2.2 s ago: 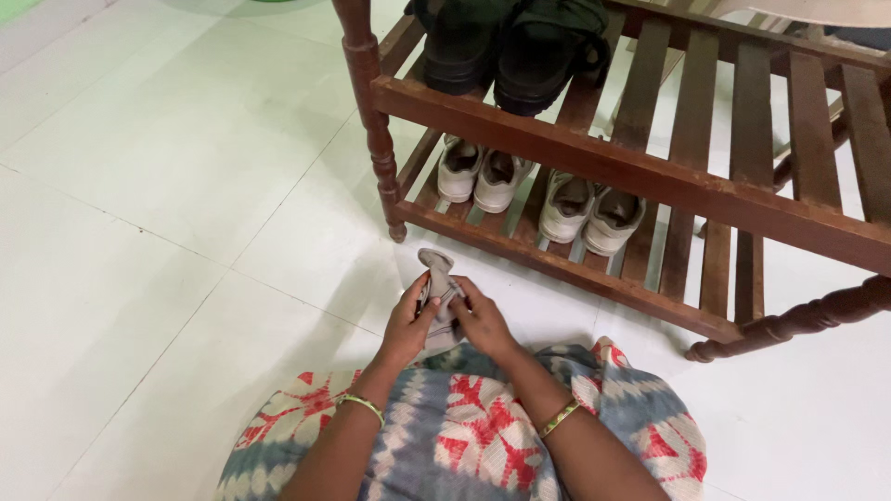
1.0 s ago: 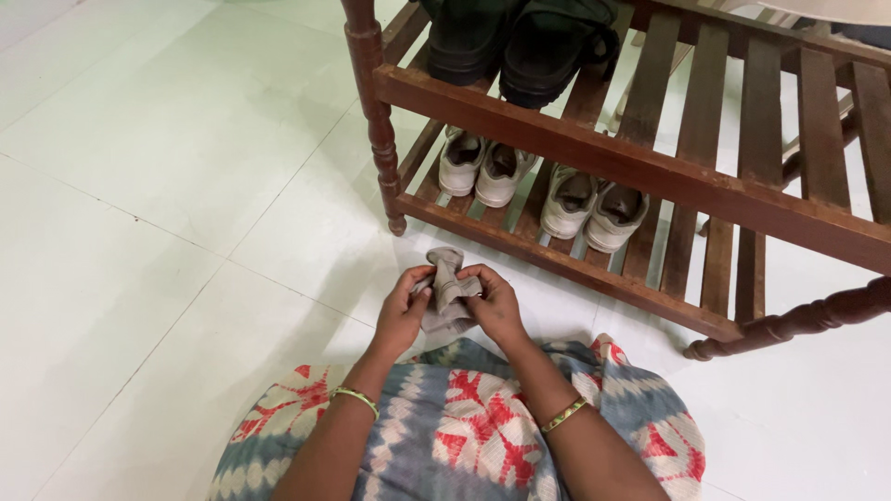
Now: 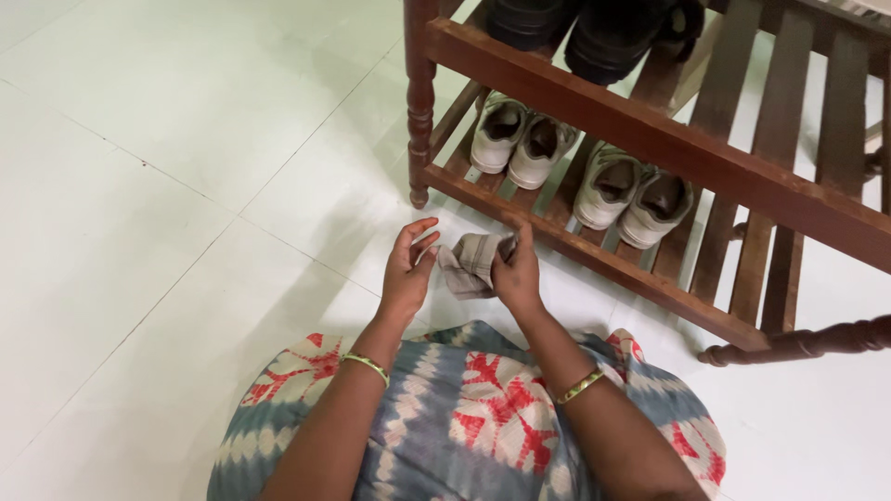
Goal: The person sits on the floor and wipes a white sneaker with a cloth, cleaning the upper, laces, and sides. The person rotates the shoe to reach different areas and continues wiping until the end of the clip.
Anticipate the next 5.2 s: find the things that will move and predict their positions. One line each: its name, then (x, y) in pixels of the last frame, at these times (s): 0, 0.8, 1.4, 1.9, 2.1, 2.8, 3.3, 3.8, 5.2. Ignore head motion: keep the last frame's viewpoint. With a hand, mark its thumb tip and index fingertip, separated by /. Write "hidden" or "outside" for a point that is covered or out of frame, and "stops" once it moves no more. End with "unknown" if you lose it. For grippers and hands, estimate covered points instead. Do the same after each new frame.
grey cloth: (473, 264) (490, 221) (466, 320) (517, 294) (517, 272) (482, 261) (528, 226) (460, 271) (509, 270)
white sneaker with velcro straps: (498, 134) (502, 140) (453, 227) (430, 241) (439, 242) (455, 247) (472, 285) (435, 240) (458, 303)
left hand: (436, 250)/(435, 221) (450, 265)/(449, 240) (458, 263)/(442, 243) (429, 274)/(411, 237) (431, 266)/(428, 243) (433, 261)/(442, 243) (452, 281)/(464, 263) (416, 252)/(432, 249) (485, 307)/(467, 291)
right hand: (493, 248)/(506, 213) (509, 175)/(504, 147) (484, 308)/(470, 279) (546, 259)/(540, 241) (564, 255)/(567, 240) (485, 282)/(487, 255) (525, 250)/(526, 228) (469, 292)/(469, 263) (497, 286)/(494, 253)

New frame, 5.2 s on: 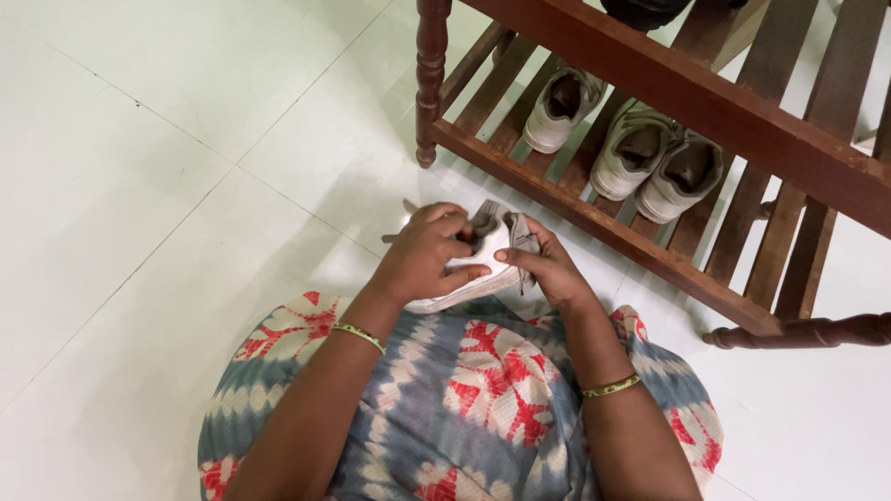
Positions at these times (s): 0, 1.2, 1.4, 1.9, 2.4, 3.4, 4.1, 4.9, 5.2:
grey cloth: (515, 239) (461, 215) (473, 219) (505, 256) (508, 253) (508, 261) (469, 234) (481, 214) (459, 217)
white sneaker with velcro straps: (459, 271) (423, 197) (409, 198) (465, 213) (462, 209) (466, 225) (441, 235) (435, 233) (420, 219)
left hand: (486, 276)/(469, 259) (418, 195)/(432, 195) (379, 182)/(393, 182) (436, 242)/(442, 216) (440, 242)/(440, 224) (434, 232)/(425, 230) (462, 268)/(470, 252) (446, 231)/(448, 227) (416, 210)/(415, 205)
right hand: (501, 255)/(500, 220) (464, 277)/(439, 233) (470, 258)/(484, 214) (508, 224)/(516, 213) (504, 221)/(516, 209) (499, 225)/(518, 230) (469, 252)/(471, 211) (487, 242)/(477, 203) (468, 255)/(457, 227)

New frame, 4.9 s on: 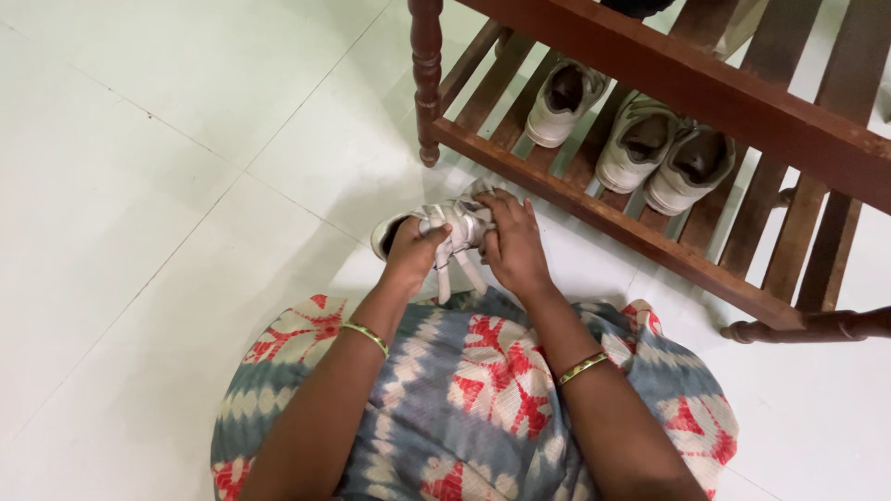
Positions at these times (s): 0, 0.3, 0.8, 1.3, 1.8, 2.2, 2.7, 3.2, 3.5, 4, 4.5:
grey cloth: (482, 209) (460, 213) (493, 252) (499, 257) (497, 259) (498, 255) (503, 262) (530, 200) (442, 217) (507, 229) (501, 235)
white sneaker with velcro straps: (439, 230) (422, 216) (455, 209) (464, 213) (460, 211) (467, 213) (466, 216) (453, 220) (457, 219) (432, 217) (445, 236)
left hand: (449, 227)/(451, 223) (418, 208)/(418, 203) (439, 230)/(437, 208) (448, 249)/(451, 238) (451, 239)/(446, 235) (440, 250)/(447, 241) (447, 240)/(452, 222) (439, 229)/(439, 228) (421, 225)/(434, 228) (403, 204)/(416, 216) (439, 220)/(446, 237)
right hand: (489, 237)/(478, 198) (470, 250)/(458, 223) (497, 227)/(495, 214) (497, 218)/(492, 212) (494, 220)/(490, 210) (496, 216)/(498, 209) (505, 215)/(499, 205) (525, 215)/(548, 176) (475, 253)/(452, 208) (525, 238)/(521, 209) (508, 209)/(511, 198)

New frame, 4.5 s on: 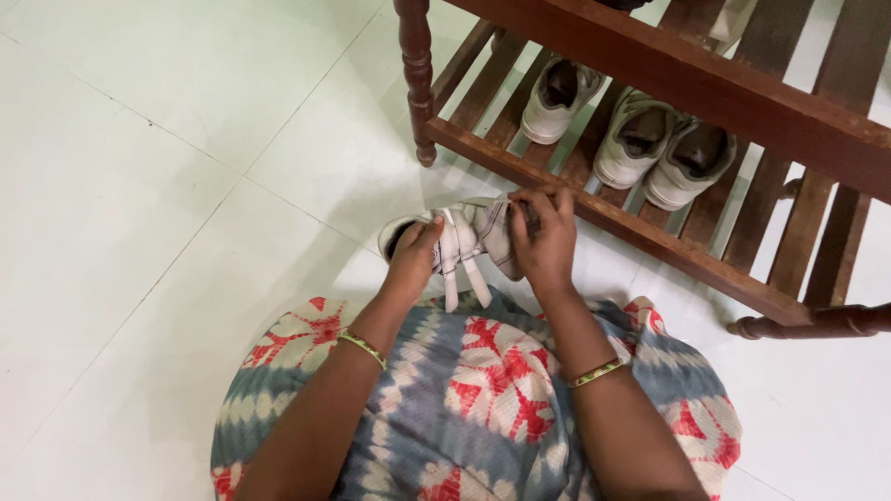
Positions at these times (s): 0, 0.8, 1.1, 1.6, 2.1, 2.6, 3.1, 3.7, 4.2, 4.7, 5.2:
grey cloth: (500, 234) (503, 234) (519, 217) (462, 233) (489, 226) (468, 245) (452, 228) (455, 230) (480, 245) (447, 250) (531, 267)
white sneaker with velcro straps: (445, 235) (467, 217) (475, 226) (444, 216) (461, 257) (443, 248) (430, 239) (435, 192) (457, 220) (432, 228) (472, 259)
left hand: (439, 220)/(447, 236) (411, 210)/(435, 209) (466, 239)/(473, 239) (439, 222)/(442, 226) (448, 221)/(453, 242) (426, 215)/(442, 224) (423, 203)/(441, 206) (403, 199)/(420, 197) (432, 200)/(454, 221) (419, 211)/(439, 215) (464, 236)/(471, 242)
right hand: (507, 207)/(510, 196) (484, 234)/(493, 204) (505, 217)/(502, 207) (463, 249)/(472, 221) (485, 230)/(486, 205) (452, 282)/(458, 223) (460, 264)/(449, 209) (444, 270)/(451, 222) (505, 239)/(500, 201) (445, 253)/(450, 210) (556, 200)/(545, 210)

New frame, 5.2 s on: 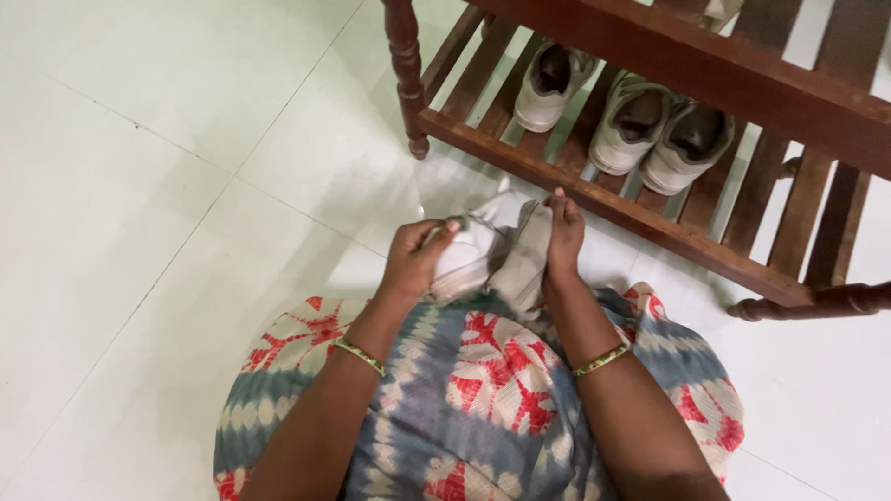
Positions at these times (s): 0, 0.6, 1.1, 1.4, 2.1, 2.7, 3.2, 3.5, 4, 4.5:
grey cloth: (525, 260) (444, 243) (453, 227) (488, 213) (510, 214) (490, 225) (475, 226) (484, 215) (476, 227) (476, 220)
white sneaker with velcro straps: (465, 253) (411, 230) (428, 251) (445, 257) (427, 234) (429, 228) (427, 225) (429, 230) (427, 219) (451, 243)
left hand: (456, 231)/(463, 237) (380, 199)/(395, 207) (417, 219)/(425, 229) (436, 238)/(436, 249) (381, 192)/(377, 221) (376, 190)/(388, 211) (392, 200)/(413, 203) (414, 206)/(433, 219) (450, 243)/(446, 250) (462, 258)/(457, 259)
right hand: (548, 191)/(537, 202) (453, 271)/(447, 214) (462, 252)/(454, 233) (489, 222)/(491, 205) (480, 243)/(485, 204) (462, 247)/(476, 206) (470, 255)/(464, 211) (465, 226)/(484, 194) (484, 217)/(473, 202) (482, 212)/(478, 204)

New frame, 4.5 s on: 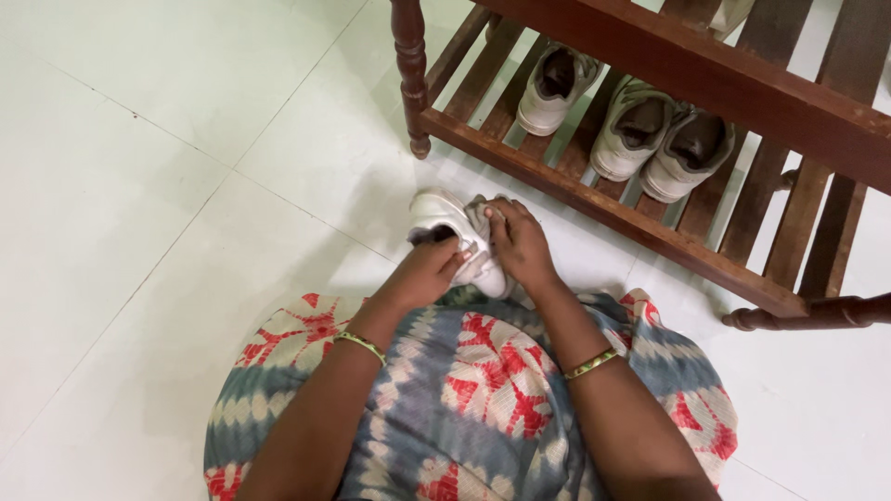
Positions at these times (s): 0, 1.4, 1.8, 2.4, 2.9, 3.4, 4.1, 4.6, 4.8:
grey cloth: (480, 220) (498, 222) (521, 196) (515, 211) (472, 227) (433, 246) (459, 238) (504, 196) (491, 195)
white sneaker with velcro straps: (454, 242) (445, 232) (467, 228) (456, 248) (433, 241) (416, 230) (430, 248) (461, 271) (465, 282)
left hand: (465, 257)/(460, 258) (407, 201)/(427, 208) (467, 270)/(466, 246) (449, 228)/(451, 230) (410, 196)/(434, 216) (390, 190)/(434, 210) (388, 177)/(442, 211) (462, 242)/(458, 237) (473, 237)/(464, 249)
right hand: (487, 212)/(483, 204) (494, 229)/(508, 199) (513, 200)/(501, 194) (499, 225)/(510, 206) (473, 230)/(479, 239) (447, 285)/(413, 247) (437, 283)/(448, 205) (503, 216)/(484, 207) (506, 210)/(476, 215)

